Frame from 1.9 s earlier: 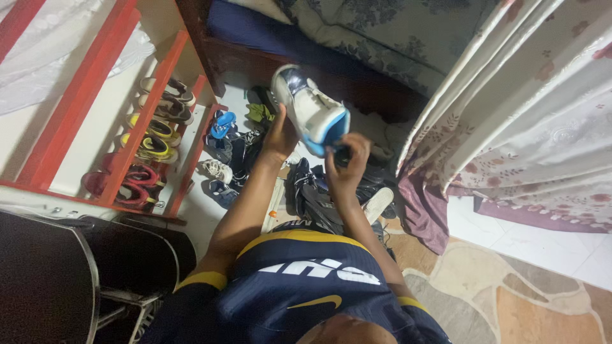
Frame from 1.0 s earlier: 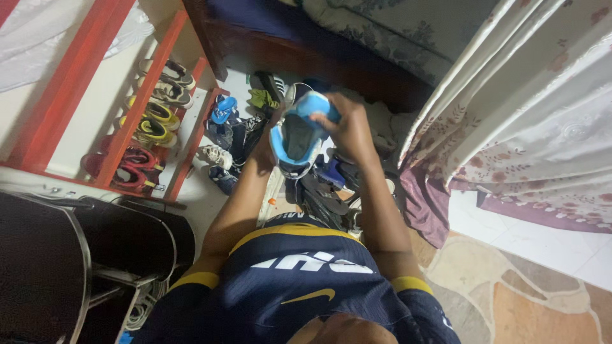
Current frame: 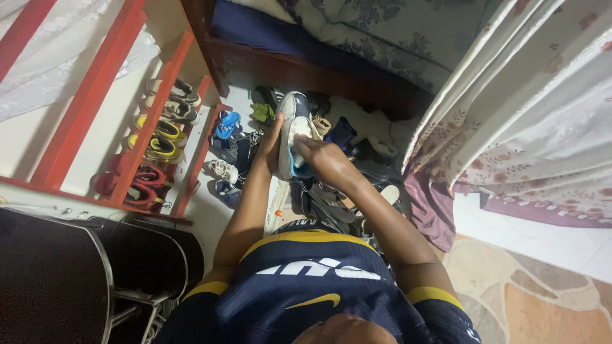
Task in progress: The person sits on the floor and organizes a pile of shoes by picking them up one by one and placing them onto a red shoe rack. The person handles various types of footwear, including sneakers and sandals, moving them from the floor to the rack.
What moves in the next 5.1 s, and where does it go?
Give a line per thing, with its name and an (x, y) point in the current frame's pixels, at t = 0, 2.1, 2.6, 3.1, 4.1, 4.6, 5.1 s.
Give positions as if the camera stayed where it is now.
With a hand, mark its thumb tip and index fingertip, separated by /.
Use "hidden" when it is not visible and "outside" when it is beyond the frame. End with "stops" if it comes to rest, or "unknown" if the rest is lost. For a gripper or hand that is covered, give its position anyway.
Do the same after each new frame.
beige lace-up boot: (320, 126) (320, 126) (320, 126) (320, 126) (320, 126) (298, 136) (280, 166)
left hand: (276, 113)/(298, 118) (195, 196)/(209, 189) (201, 194)/(214, 189) (253, 185)/(261, 185) (271, 205)/(275, 207) (270, 200)/(274, 199) (285, 181)/(276, 174)
right hand: (312, 156)/(296, 141) outside (200, 14)/outside (348, 161)/(348, 157) (314, 164)/(317, 153) (303, 156)/(308, 147) (302, 179)/(305, 175)

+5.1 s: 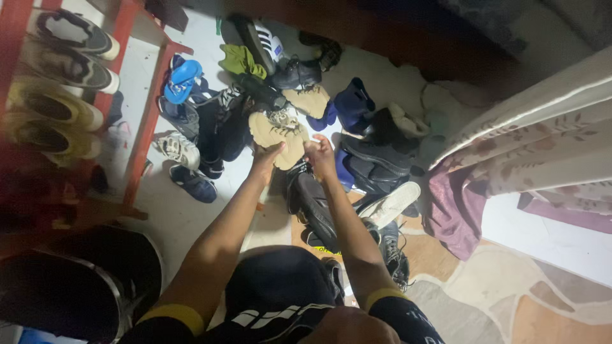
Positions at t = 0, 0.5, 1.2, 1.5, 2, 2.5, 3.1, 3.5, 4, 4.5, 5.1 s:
beige lace-up boot: (278, 137) (259, 140) (250, 146) (258, 162) (295, 218) (250, 263) (273, 247) (282, 223) (97, 170) outside outside
beige lace-up boot: (308, 99) (303, 89) (305, 122) (318, 176) (344, 227) (323, 217) (200, 230) (192, 228) (278, 260) (283, 248) (289, 245)
left hand: (284, 146)/(273, 132) (260, 152)/(251, 139) (250, 151)/(245, 142) (257, 158)/(259, 138) (311, 211)/(287, 158) (229, 210)/(268, 186) (260, 210)/(223, 172) (240, 169)/(261, 148) (158, 176)/(136, 154) outside outside
right hand: (308, 144)/(313, 138) (317, 98)/(316, 92) (310, 127)/(312, 127) (327, 178)/(326, 158) (313, 189)/(313, 163) (339, 194)/(333, 184) (279, 202)/(272, 167) (279, 204)/(262, 178) (288, 206)/(265, 196) (300, 193)/(271, 187) (311, 193)/(280, 187)

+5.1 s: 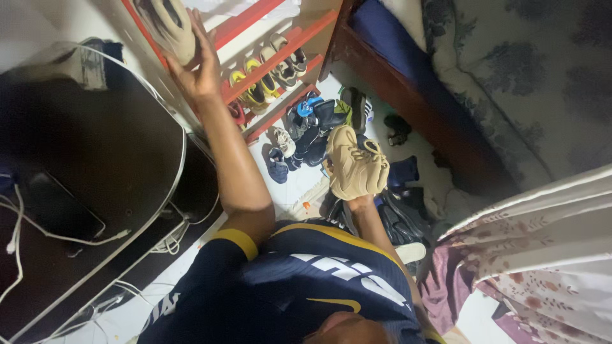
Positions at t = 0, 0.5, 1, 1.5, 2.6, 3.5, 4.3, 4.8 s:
beige lace-up boot: (356, 164) (352, 119) (339, 109) (246, 21) (228, 20) stops
left hand: (166, 47)/(176, 32) (327, 118)/(338, 113) (315, 116)/(334, 113) (238, 48)/(260, 35) (207, 30)/(242, 1) (320, 119)/(327, 118) (339, 187)/(338, 189) (351, 203)/(350, 205)
right hand: (370, 158)/(353, 148) (365, 123)/(358, 107) (348, 124)/(385, 100) (365, 138)/(379, 123) (374, 147)/(386, 131) (421, 199)/(420, 196) (405, 244)/(404, 239) (400, 264)/(409, 267)

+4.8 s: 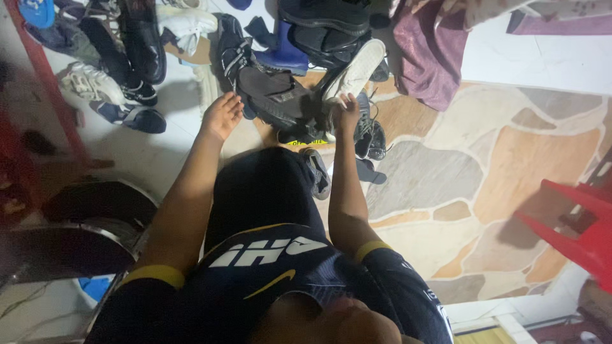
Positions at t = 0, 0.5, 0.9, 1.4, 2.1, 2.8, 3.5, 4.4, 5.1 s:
dark grey Adidas sneaker: (363, 129) (359, 121) (365, 110) (205, 72) (122, 106) outside outside outside outside
left hand: (228, 93)/(232, 93) (227, 101)/(232, 101) (256, 106)/(258, 98) (200, 86)/(221, 70) (142, 114)/(168, 88) outside outside outside (34, 84)/(54, 70)
right hand: (338, 99)/(351, 88) (361, 123)/(375, 122) (365, 118)/(388, 112) (252, 99)/(268, 85) (168, 72)/(165, 63) (164, 106)/(157, 101) (163, 114)/(156, 107) (198, 84)/(190, 76) (219, 81)/(215, 71)

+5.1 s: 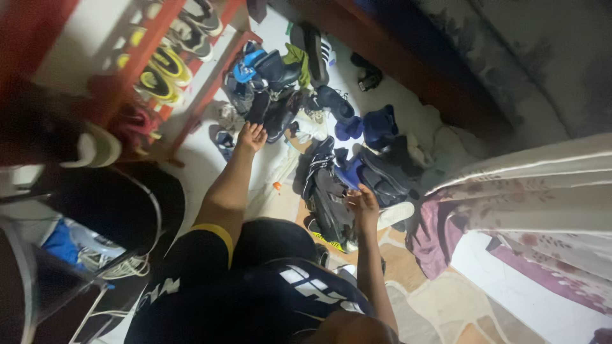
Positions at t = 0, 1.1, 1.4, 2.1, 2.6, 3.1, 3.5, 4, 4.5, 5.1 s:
black leather loafer: (281, 115) (295, 108) (324, 130) (332, 141) (326, 146) (292, 127) (203, 90) (167, 24) (197, 15) (203, 71)
left hand: (247, 113)/(260, 114) (286, 118)/(281, 113) (292, 150)/(289, 141) (291, 150)/(293, 143) (301, 123)/(297, 120) (304, 163)/(299, 148) (234, 121)/(227, 110) (173, 35)/(166, 33) (226, 38)/(205, 21) (294, 159)/(295, 157)
right hand: (359, 192)/(359, 186) (358, 192)/(356, 187) (384, 168)/(400, 161) (443, 189)/(461, 188) (350, 192)/(350, 168) (316, 179)/(323, 155) (315, 183)/(314, 168) (334, 175)/(333, 164) (384, 192)/(383, 184) (427, 262)/(425, 249)

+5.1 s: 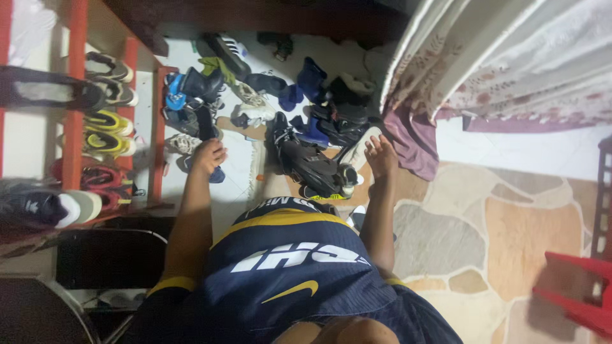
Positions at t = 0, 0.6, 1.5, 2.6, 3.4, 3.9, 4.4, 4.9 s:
black leather loafer: (276, 134) (276, 134) (276, 134) (273, 148) (274, 97) (280, 89) (265, 75) (137, 111)
dark brown flip-flop: (308, 161) (308, 161) (308, 161) (331, 135) stops
black sneaker with tan sole: (284, 139) (284, 139) (284, 139) (308, 119) (281, 107) stops
left hand: (217, 134)/(219, 133) (285, 145)/(284, 144) (297, 155)/(290, 153) (282, 148)/(277, 135) (267, 103)/(262, 100) (242, 97)/(249, 98) (280, 130)/(263, 114) (196, 133)/(170, 130)
right hand: (385, 138)/(379, 130) (401, 172)/(396, 167) (335, 187)/(331, 186) (329, 156)/(337, 147) (297, 143)/(305, 129) (291, 108)/(281, 101) (276, 90)/(265, 92) (272, 110)/(267, 107)

